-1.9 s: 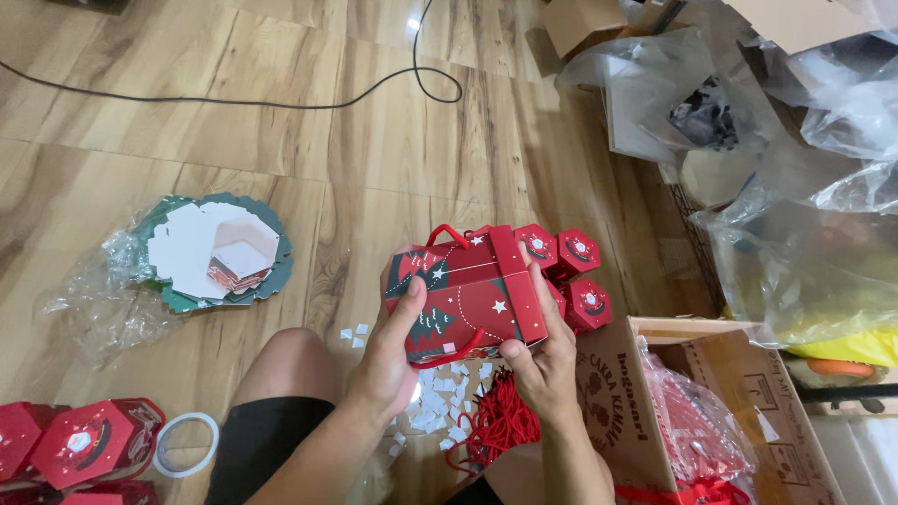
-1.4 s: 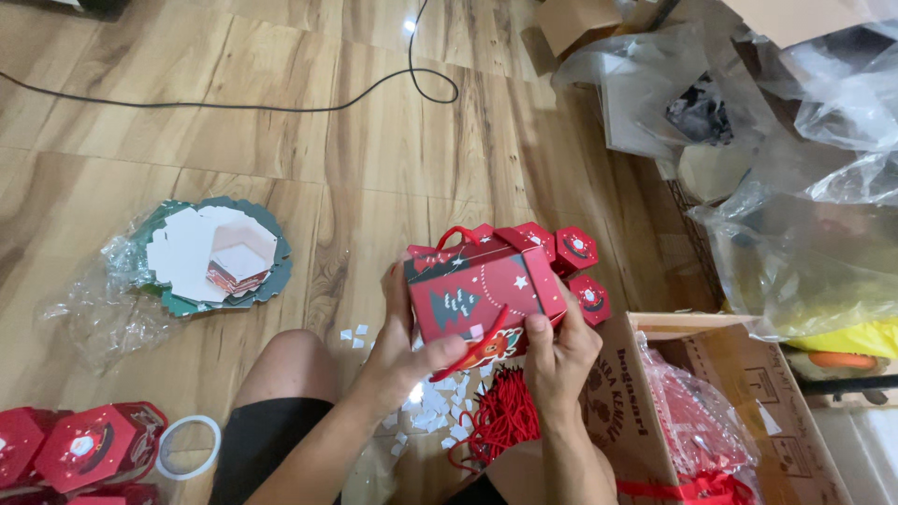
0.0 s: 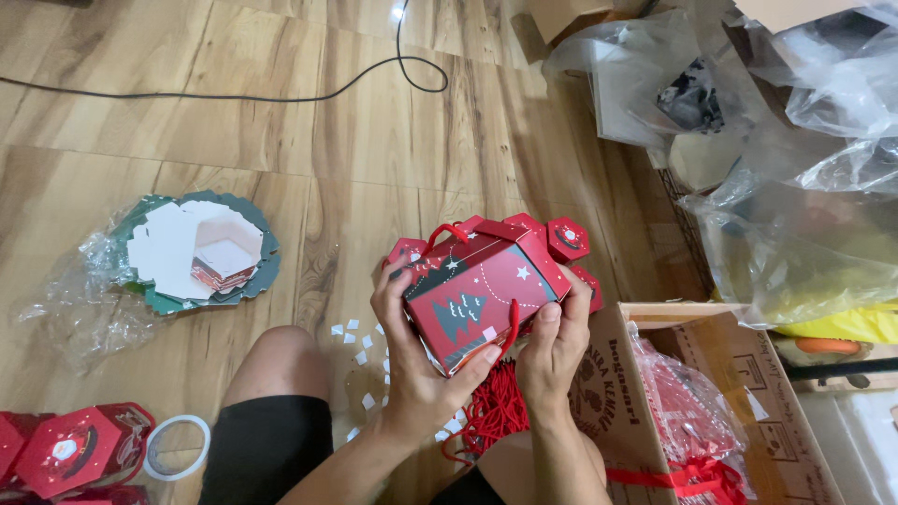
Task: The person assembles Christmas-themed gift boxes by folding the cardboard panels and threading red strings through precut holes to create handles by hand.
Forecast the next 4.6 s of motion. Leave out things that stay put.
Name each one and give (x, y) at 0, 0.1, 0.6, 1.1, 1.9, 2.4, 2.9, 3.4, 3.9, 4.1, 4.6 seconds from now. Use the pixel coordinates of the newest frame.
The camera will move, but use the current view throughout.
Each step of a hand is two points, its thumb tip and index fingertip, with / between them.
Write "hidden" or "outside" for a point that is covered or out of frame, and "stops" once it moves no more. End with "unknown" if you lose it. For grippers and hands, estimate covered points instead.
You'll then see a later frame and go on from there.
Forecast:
red hexagonal Christmas gift box with reindeer: (480, 297) (479, 297) (476, 303) (456, 279) (461, 236) (418, 249) (427, 252) (433, 261) stops
red hexagonal Christmas gift box: (81, 446) (81, 446) (81, 446) (81, 446) (81, 446) (81, 446) (81, 446) (81, 446) (104, 413) (113, 420) (200, 330)
left hand: (494, 354)/(414, 279) (493, 354)/(409, 285) (471, 372)/(410, 277) (411, 277)/(420, 248) (456, 229)/(432, 220) (411, 238)/(394, 247) (422, 240)/(392, 247) (316, 335)/(311, 321) (298, 430)/(281, 412) (270, 450)/(253, 427) (300, 468)/(278, 424)
right hand: (557, 315)/(555, 278) (550, 314)/(551, 281) (528, 343)/(538, 276) (501, 335)/(508, 243) (483, 301)/(513, 232) (534, 295)/(549, 255) (518, 301)/(524, 272) (433, 289)/(436, 265) (155, 455)/(118, 412) (169, 459)/(111, 417) (248, 372)/(231, 323)

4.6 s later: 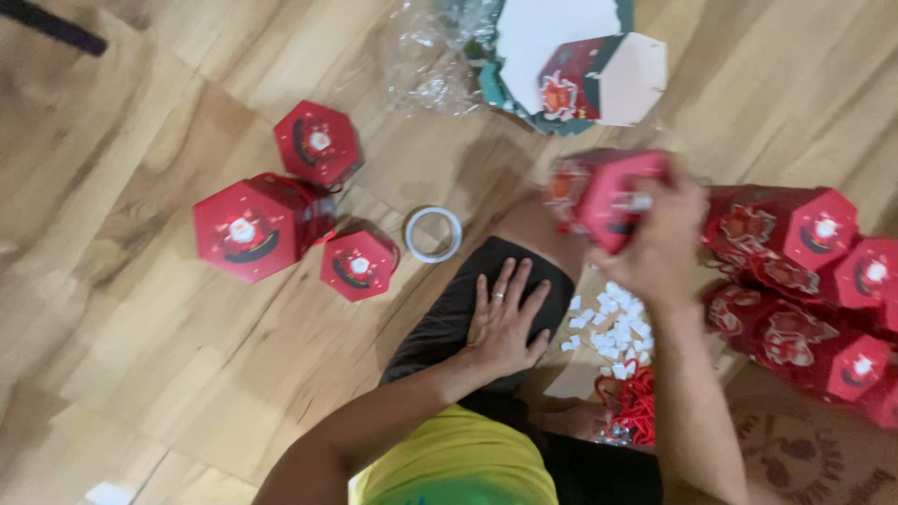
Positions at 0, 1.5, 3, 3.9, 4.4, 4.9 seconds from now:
red hexagonal Christmas gift box: (610, 196) (651, 263) (651, 263) (651, 263) (651, 263) hidden
red hexagonal Christmas gift box: (359, 262) (658, 187) (634, 200) stops
red hexagonal Christmas gift box: (250, 227) (250, 227) (704, 203) (740, 202) stops
red hexagonal Christmas gift box: (317, 143) (317, 143) (317, 143) (362, 150) (753, 315) (751, 297)
red Christmas gift box with Santa and elf: (314, 215) (314, 215) (314, 215) (314, 215) (314, 215) (378, 222)
red hexagonal Santa lid: hidden hidden (284, 222) (284, 222) (284, 222) (338, 212)
red cord handle: (320, 217) (320, 217) (320, 217) (320, 217) (320, 217) (376, 240)
left hand: (545, 345)/(547, 293) (546, 346)/(551, 295) (547, 347)/(550, 295) (529, 345)/(530, 299) (531, 346)/(538, 297) unknown
right hand: (586, 250)/(620, 198) (628, 207)/(701, 170) (668, 215)/(774, 171) (361, 202)/(350, 115) (702, 328)/(806, 330) (677, 285)/(798, 300)

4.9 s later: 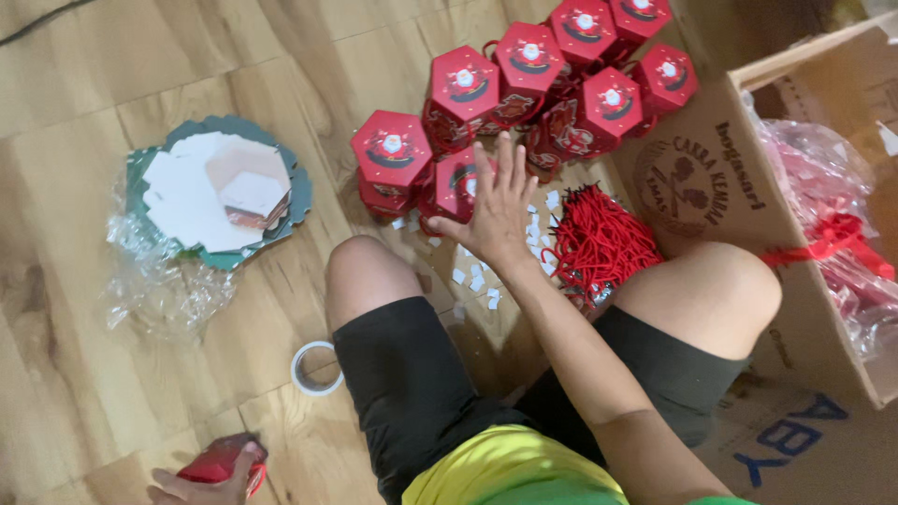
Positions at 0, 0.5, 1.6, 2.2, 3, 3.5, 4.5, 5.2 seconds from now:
red Christmas gift box with Santa and elf: (217, 450) (236, 404) (496, 192) (479, 216) (413, 239) (438, 226) (420, 220) (434, 236)
red hexagonal Santa lid: (199, 468) (200, 423) (515, 146) (494, 159) (443, 156) stops
red cord handle: (254, 451) (278, 419) (466, 241) (467, 255) (421, 289) (451, 283) (492, 281) (482, 292)
right hand: (427, 230)/(482, 152) (442, 321)/(402, 236) (570, 251)/(521, 85) (545, 223)/(465, 141) (441, 205)/(430, 136) (514, 242)/(520, 243) (545, 228)/(539, 232) (531, 232)/(536, 249)

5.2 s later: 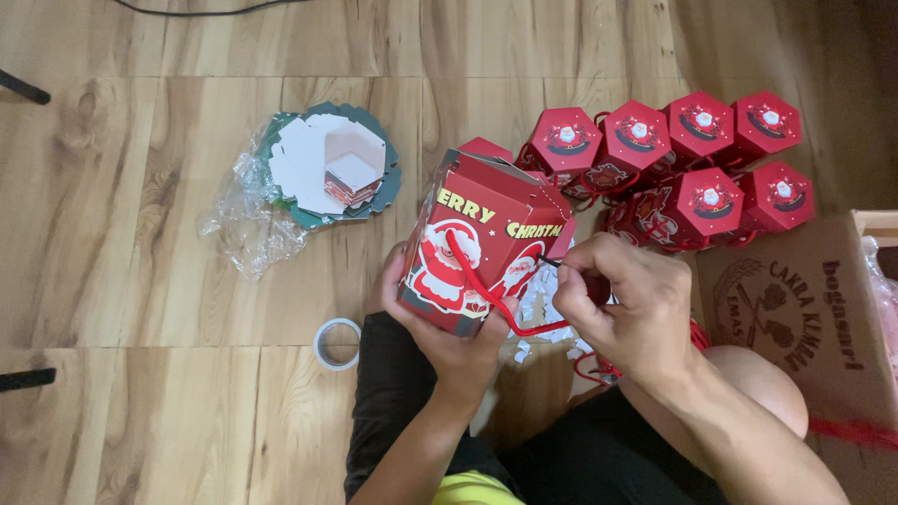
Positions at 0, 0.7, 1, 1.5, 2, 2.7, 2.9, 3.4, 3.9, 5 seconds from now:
red Christmas gift box with Santa and elf: (480, 245) (490, 237) (518, 256) (519, 290) (526, 292) (545, 244) (561, 247) (589, 263) (579, 256) (554, 267)
red cord handle: (505, 316) (510, 330) (491, 351) (481, 368) (478, 347) (483, 294) (499, 285) (526, 286) (530, 300) (470, 259)
red cord handle: hidden hidden hidden hidden hidden hidden hidden (712, 354) (872, 321) (658, 289)
left hand: (517, 311)/(398, 265) (507, 313)/(413, 252) (484, 295)/(443, 232) (490, 311)/(471, 276) (477, 307)/(471, 255) (487, 252)/(515, 241) (509, 248)/(538, 252) (529, 266)/(576, 275) (525, 287)/(541, 266) (481, 281)/(555, 273)
right hand: (568, 270)/(568, 287) (603, 243)/(590, 242) (590, 263)/(580, 262) (554, 338)/(546, 346) (569, 333)/(561, 336) (623, 320)/(624, 314) (613, 312)/(624, 310) (728, 352)/(723, 350) outside/(897, 315) (620, 282)/(622, 290)

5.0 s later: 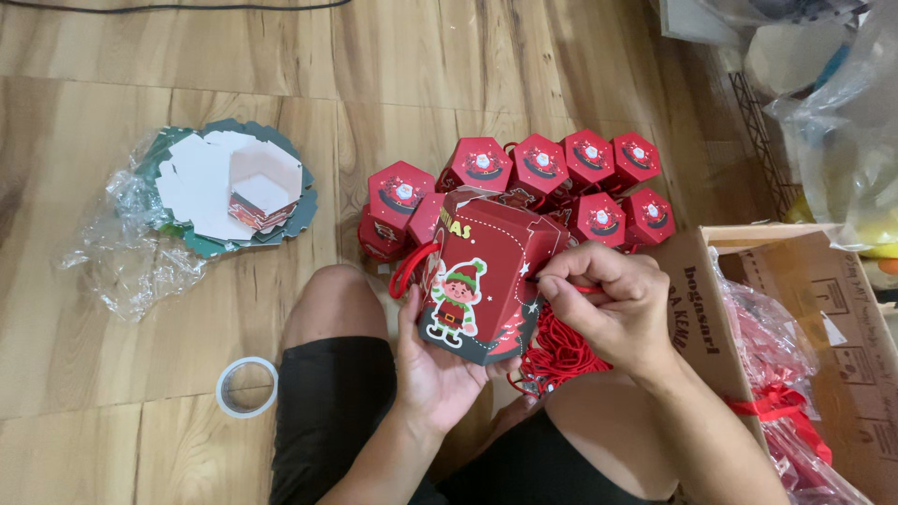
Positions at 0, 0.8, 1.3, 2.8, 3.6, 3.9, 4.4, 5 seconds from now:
red Christmas gift box with Santa and elf: (484, 278) (490, 284) (466, 262) (463, 249) (419, 228) (430, 223) (413, 223) (457, 235)
red cord handle: (404, 274) (398, 279) (445, 218) hidden hidden hidden hidden hidden
red cord handle: (578, 289) (546, 324) hidden (449, 288) (397, 293) (406, 301) (441, 295) (476, 327)
left hand: (417, 295)/(485, 284) (422, 289)/(458, 288) (496, 324)/(435, 261) (409, 268)/(443, 274) (358, 265)/(438, 241) (364, 270)/(448, 235) (353, 273)/(410, 243) (418, 298)/(413, 253)
right hand: (547, 285)/(549, 293) (532, 312)/(537, 273) (504, 318)/(505, 286) (517, 359)/(495, 310) (551, 281)/(542, 282) (483, 376)/(489, 343) (536, 266)/(550, 256) (538, 266)/(533, 262)

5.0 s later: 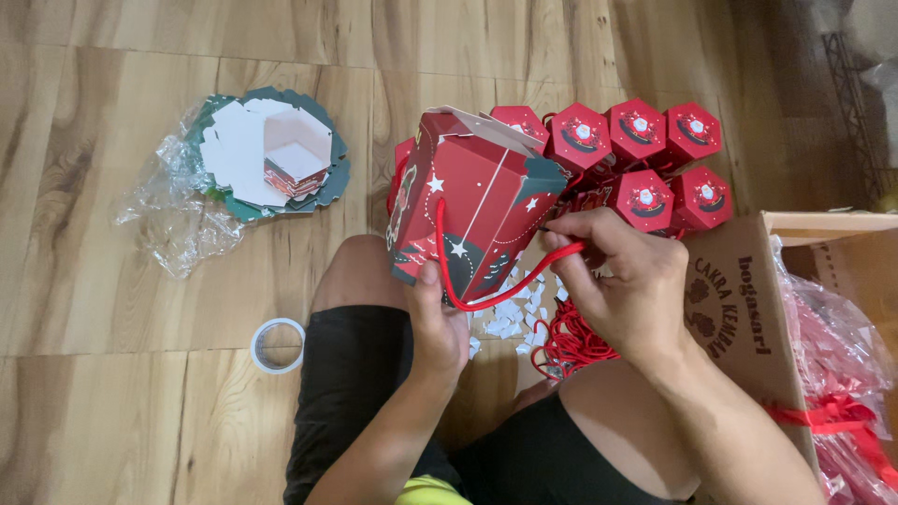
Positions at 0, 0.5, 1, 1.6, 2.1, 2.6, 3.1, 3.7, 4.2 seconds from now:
red Christmas gift box with Santa and elf: (474, 206) (478, 223) (470, 202) (481, 213) (480, 225) (485, 231) (471, 234) (409, 211) (452, 278)
red hexagonal Santa lid: (497, 225) (497, 225) (497, 225) (497, 225) (497, 225) (497, 225) (497, 225) (474, 206) (462, 197)
red cord handle: hidden (401, 189) (410, 176) (421, 161) hidden hidden hidden hidden hidden
red cord handle: (484, 303) (505, 293) (477, 303) (474, 316) (436, 308) (440, 303) (426, 300) (393, 282) (489, 321)
left hand: (428, 270)/(429, 224) (494, 301)/(406, 226) (454, 265)/(431, 219) (451, 286)/(445, 235) (418, 246)/(450, 227) (449, 251)/(448, 210) (439, 248)/(436, 208) (380, 255)/(352, 193) (417, 312)/(395, 225)
right hand: (556, 242)/(551, 237) (568, 254)/(569, 252) (548, 242)/(547, 238) (544, 245)/(575, 170) (588, 261)/(556, 207) (524, 305)/(519, 297) (511, 311)/(494, 287) (553, 169)/(536, 191) (484, 222)/(467, 183)

